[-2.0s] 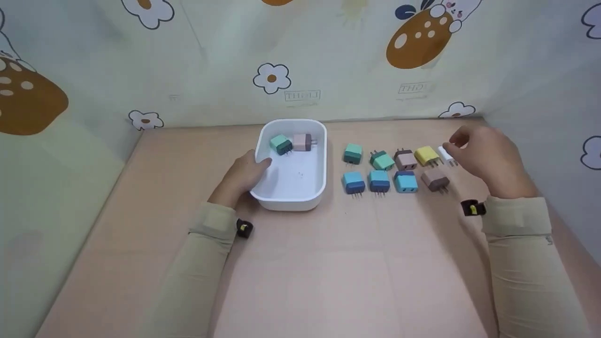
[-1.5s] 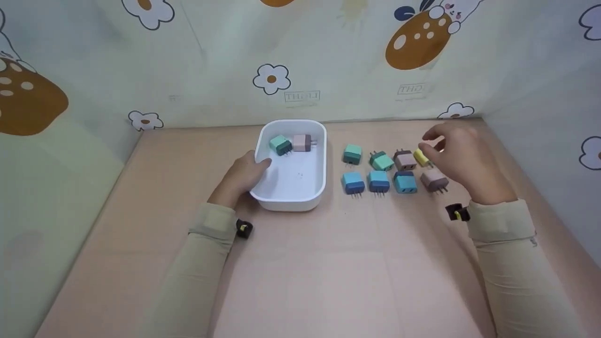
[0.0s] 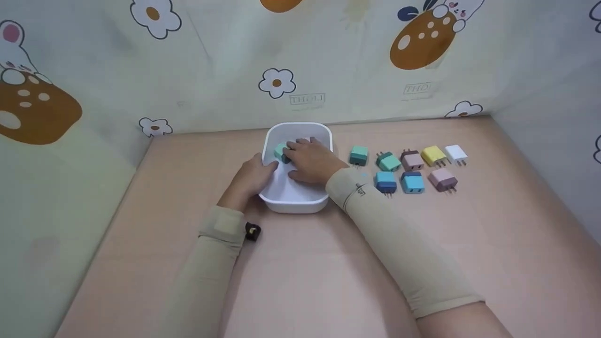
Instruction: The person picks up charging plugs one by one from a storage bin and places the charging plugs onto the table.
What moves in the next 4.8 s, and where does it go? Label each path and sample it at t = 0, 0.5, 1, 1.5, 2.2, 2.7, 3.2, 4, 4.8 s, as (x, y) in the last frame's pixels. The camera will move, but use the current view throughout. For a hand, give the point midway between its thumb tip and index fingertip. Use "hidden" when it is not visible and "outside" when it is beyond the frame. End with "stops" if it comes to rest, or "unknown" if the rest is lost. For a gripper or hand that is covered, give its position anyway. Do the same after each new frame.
green two-tone charging plug: (282, 152) (287, 168) (297, 150) (342, 133) (440, 130) (471, 139) (476, 157) (470, 176) (470, 174)
right hand: (282, 165) (281, 170) (289, 153) (332, 137) (429, 135) (459, 145) (465, 162) (463, 182) (461, 180)

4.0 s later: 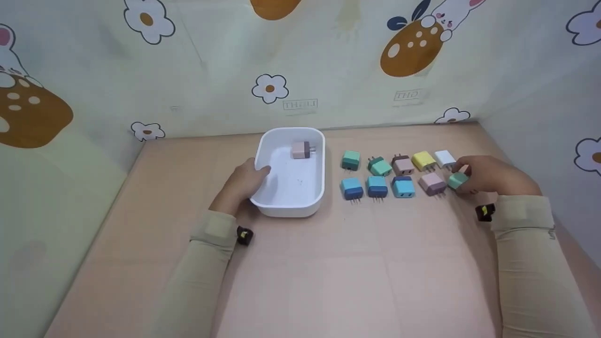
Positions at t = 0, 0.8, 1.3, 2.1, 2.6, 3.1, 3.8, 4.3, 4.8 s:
pink and mauve charging plug: (300, 150) (300, 150) (300, 150) (300, 150) (300, 150) (300, 150) (296, 157) (293, 162) (295, 165)
right hand: (452, 186) (450, 184) (452, 184) (455, 181) (452, 166) (370, 157) (290, 157) (285, 164) (290, 164)

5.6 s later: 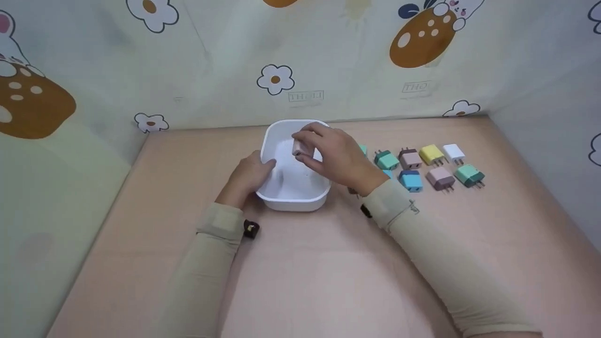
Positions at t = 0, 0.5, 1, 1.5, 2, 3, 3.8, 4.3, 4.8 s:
pink and mauve charging plug: (301, 147) (347, 163) (367, 180) (373, 191) (374, 209) (372, 210) (359, 217) stops
right hand: (292, 150) (335, 163) (354, 182) (361, 197) (363, 216) (364, 217) (351, 224) (354, 221) unknown

